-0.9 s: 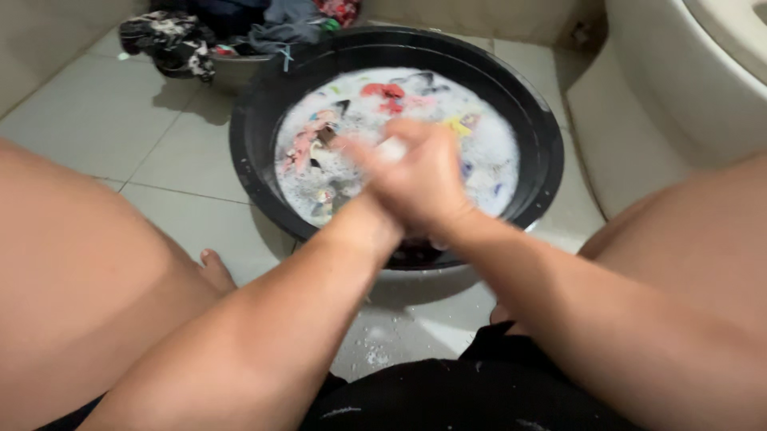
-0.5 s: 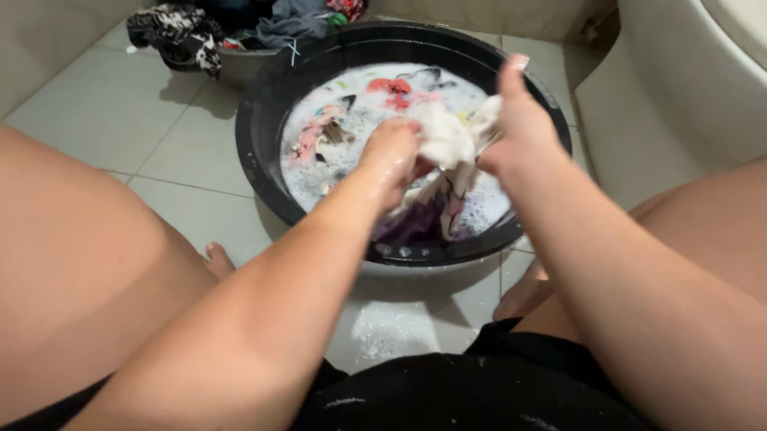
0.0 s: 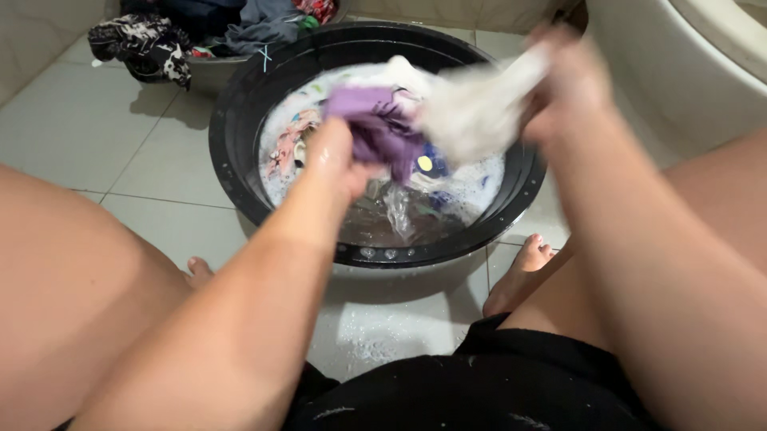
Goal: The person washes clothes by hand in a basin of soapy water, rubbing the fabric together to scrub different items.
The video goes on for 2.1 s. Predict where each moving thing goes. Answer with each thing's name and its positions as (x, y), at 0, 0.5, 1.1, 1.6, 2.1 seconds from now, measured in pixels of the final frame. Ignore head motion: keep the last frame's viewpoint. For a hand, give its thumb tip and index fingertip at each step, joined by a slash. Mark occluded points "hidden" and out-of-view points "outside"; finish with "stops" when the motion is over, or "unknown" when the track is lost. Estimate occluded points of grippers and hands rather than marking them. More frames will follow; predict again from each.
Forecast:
purple and white printed garment: (413, 122) (406, 124) (381, 161) (396, 195) hidden
left hand: (361, 109)/(381, 114) (381, 76)/(422, 76) (390, 111)/(419, 127) (338, 170)/(342, 194) (318, 160)/(309, 161)
right hand: (553, 16)/(524, 36) (444, 79)/(423, 80) (372, 144)/(382, 139) (409, 156)/(406, 169) unknown

